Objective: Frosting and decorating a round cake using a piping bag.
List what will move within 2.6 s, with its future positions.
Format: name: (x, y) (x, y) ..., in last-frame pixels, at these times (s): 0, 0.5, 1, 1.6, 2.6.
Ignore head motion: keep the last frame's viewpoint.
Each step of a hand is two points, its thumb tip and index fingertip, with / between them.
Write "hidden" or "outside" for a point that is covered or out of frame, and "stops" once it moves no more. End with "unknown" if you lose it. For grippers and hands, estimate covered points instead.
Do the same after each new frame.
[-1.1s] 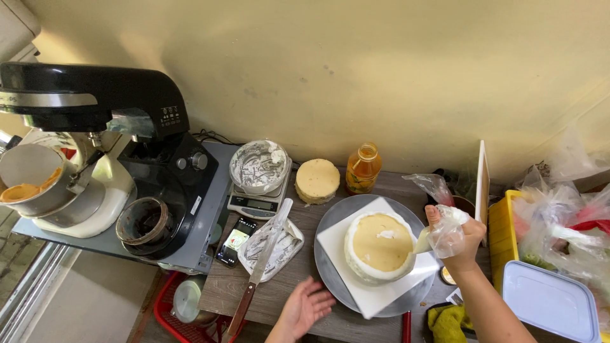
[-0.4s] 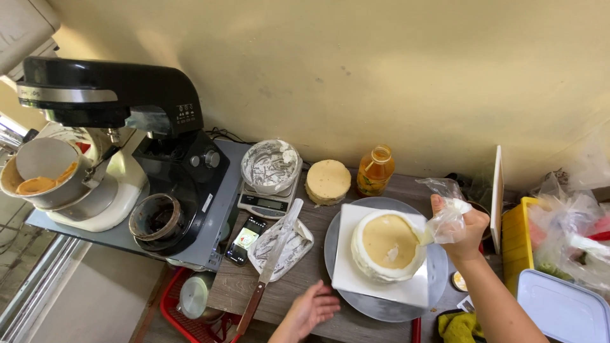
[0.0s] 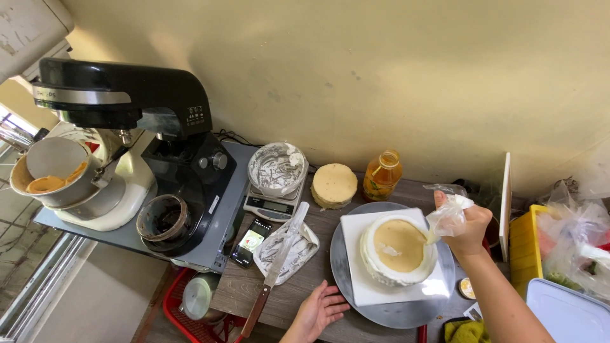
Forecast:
piping bag of white cream: (447, 218) (455, 228) (430, 276) (484, 243) (477, 235)
left hand: (323, 281)/(339, 290) (367, 277)/(346, 237) (413, 316)/(423, 302) (443, 287)/(429, 236) (331, 291)/(333, 285)
right hand: (434, 195)/(443, 212) (447, 203)/(444, 211) (454, 239)/(415, 261) (456, 238)/(467, 222) (497, 206)/(478, 228)

